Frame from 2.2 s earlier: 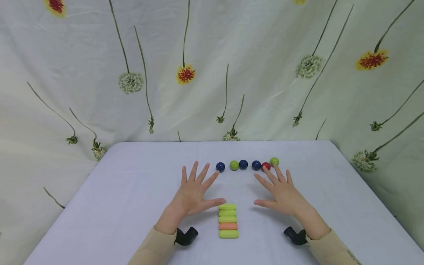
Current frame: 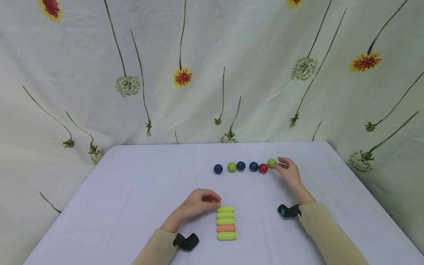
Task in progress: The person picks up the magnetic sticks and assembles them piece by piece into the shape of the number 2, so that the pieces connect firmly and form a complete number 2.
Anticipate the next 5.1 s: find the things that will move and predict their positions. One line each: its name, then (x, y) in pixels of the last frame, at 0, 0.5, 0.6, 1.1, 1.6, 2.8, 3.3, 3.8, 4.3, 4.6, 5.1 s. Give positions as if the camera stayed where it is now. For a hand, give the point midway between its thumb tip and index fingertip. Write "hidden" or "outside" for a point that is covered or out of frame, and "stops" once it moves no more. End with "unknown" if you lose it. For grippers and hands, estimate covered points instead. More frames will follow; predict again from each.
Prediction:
lime green magnetic ball: (272, 163) (272, 163) (271, 163) (271, 163) (273, 164) (262, 179) (258, 185) stops
yellow-green magnetic stick: (225, 209) (226, 209) (225, 209) (226, 208) (225, 203) (234, 190) (239, 189) (241, 189) (243, 190) stops
left hand: (212, 201) (213, 206) (213, 206) (213, 205) (213, 200) (221, 189) (226, 188) (228, 187) (230, 188) (228, 186) (216, 175)
right hand: (268, 160) (265, 160) (265, 160) (264, 161) (265, 162) (254, 177) (249, 183) (246, 187) (246, 187) (246, 187) (249, 185)

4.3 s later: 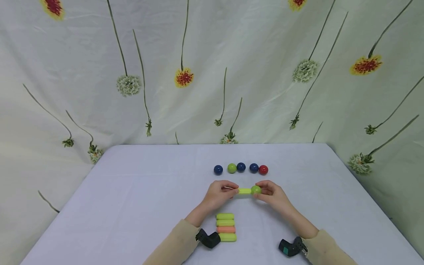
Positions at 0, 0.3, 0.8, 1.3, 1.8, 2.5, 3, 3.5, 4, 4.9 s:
dark blue magnetic ball: (218, 170) (218, 170) (218, 170) (218, 170) (218, 170) (218, 170) (219, 171) (220, 178) (225, 186) (227, 189)
left hand: (230, 189) (228, 187) (216, 176) (211, 175) (211, 169) (209, 162) (212, 165) (213, 175) (217, 182) (220, 187)

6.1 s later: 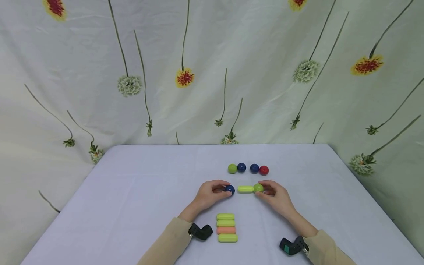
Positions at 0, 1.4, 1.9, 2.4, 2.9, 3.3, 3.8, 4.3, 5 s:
right hand: (249, 188) (248, 187) (249, 186) (250, 186) (245, 189) (234, 198) (226, 205) (222, 211) (221, 215)

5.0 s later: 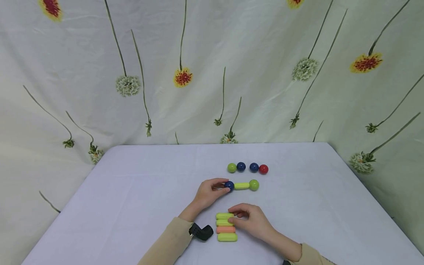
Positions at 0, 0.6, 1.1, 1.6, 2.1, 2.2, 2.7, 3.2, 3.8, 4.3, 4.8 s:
yellow-green magnetic stick: (225, 216) (226, 216) (226, 216) (228, 215) (232, 215) (232, 214) (239, 211) (248, 199) (254, 195) stops
right hand: (220, 214) (220, 214) (222, 213) (223, 213) (225, 213) (225, 214) (230, 210) (238, 197) (245, 193) (247, 191) (247, 191)

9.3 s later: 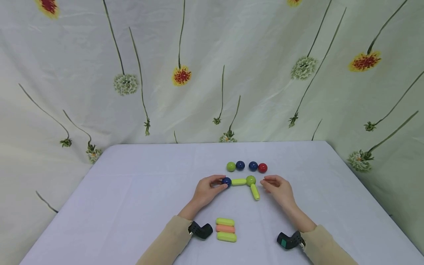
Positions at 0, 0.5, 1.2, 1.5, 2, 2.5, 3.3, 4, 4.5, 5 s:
red magnetic ball: (262, 168) (262, 168) (262, 168) (262, 168) (262, 168) (263, 168) (263, 169) (263, 173) (263, 178) (264, 186)
right hand: (255, 179) (260, 175) (261, 170) (261, 169) (258, 167) (255, 166) (255, 168) (254, 172) (254, 177) (255, 185)

